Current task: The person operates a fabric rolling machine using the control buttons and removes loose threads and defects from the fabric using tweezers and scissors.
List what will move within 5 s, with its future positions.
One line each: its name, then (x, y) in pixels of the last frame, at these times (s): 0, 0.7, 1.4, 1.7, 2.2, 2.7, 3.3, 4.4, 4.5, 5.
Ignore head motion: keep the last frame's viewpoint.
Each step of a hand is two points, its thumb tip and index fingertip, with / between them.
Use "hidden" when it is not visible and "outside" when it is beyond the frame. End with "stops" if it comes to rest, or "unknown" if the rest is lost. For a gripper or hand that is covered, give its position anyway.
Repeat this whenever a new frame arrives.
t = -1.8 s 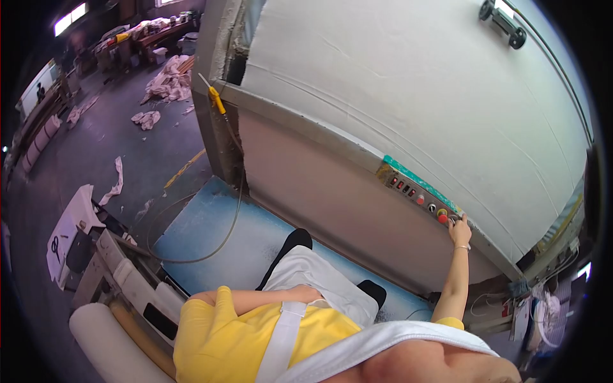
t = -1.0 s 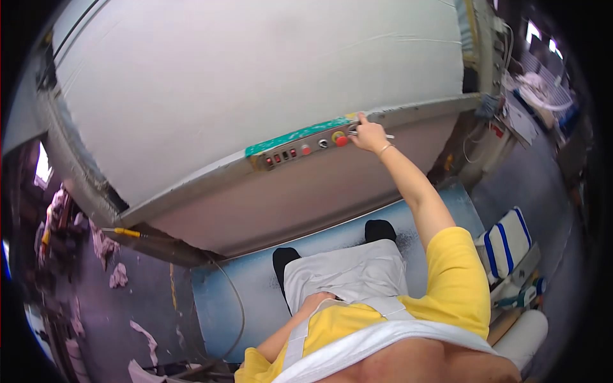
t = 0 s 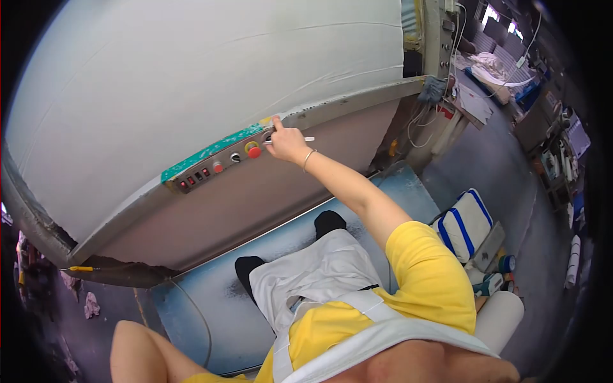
silver metal tweezers: (287, 141) (288, 140) (305, 64) (299, 60) stops
right hand: (274, 144)/(286, 138) (270, 144)/(279, 136) (306, 66)/(308, 62) (302, 59)/(302, 56) stops

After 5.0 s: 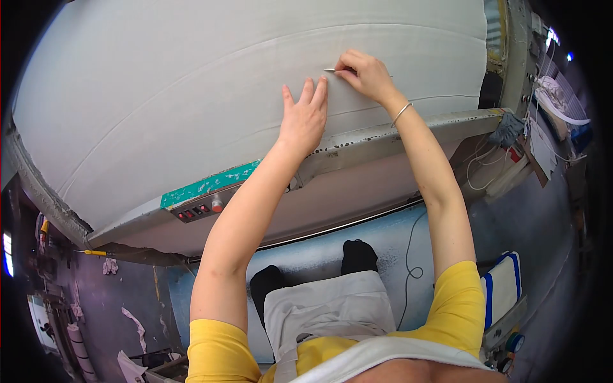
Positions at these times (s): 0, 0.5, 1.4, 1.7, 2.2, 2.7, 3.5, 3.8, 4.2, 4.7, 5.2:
silver metal tweezers: (336, 71) (335, 69) (337, 68) (336, 69) (338, 67) (337, 72) (337, 71) (340, 69) (346, 55) (342, 55) (339, 73)
left hand: (315, 119)/(321, 89) (317, 123)/(320, 88) (320, 127)/(321, 88) (319, 130)/(322, 88) stops

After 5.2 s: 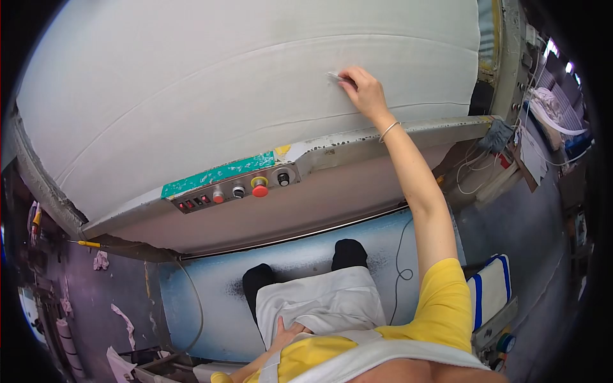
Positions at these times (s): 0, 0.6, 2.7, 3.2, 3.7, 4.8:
small black thread scissors: hidden hidden hidden (264, 317) (299, 96) (314, 76)
left hand: (309, 337)/(309, 327) (293, 341)/(293, 336) (295, 342)/(295, 336) (262, 327)/(266, 321) (294, 107)/(296, 93) (305, 83)/(314, 66)

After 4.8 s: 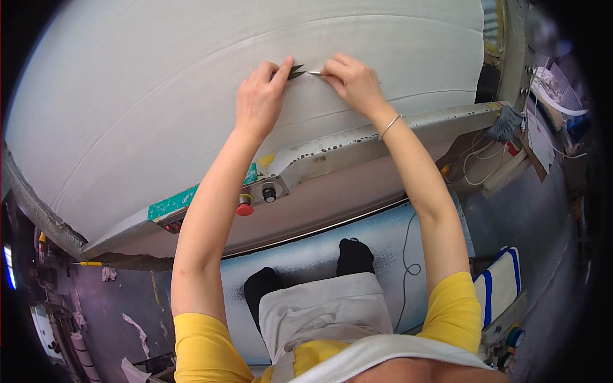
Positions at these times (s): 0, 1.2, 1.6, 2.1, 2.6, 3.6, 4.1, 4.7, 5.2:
silver metal tweezers: (320, 74) (320, 71) (323, 68) (321, 70) (323, 68) (321, 72) (324, 73) (319, 86) (302, 191)
small black thread scissors: (292, 72) (298, 71) (296, 69) (298, 71) (298, 69) (299, 71) (297, 69) (277, 123) (257, 364)
left hand: (282, 83)/(290, 60) (283, 81)/(294, 60) (281, 80)/(292, 60) (283, 80)/(295, 60) (284, 77)/(292, 57) (283, 81)/(295, 60) (285, 79)/(295, 56) (271, 126)/(284, 116) (269, 367)/(281, 363)
right hand: (326, 73)/(330, 71) (327, 72)/(331, 69) (327, 72)/(332, 68) (327, 71)/(331, 70) (326, 69)/(331, 67) (327, 73)/(332, 70) (328, 73)/(332, 70) (308, 98)/(314, 89) (276, 210)/(289, 186)

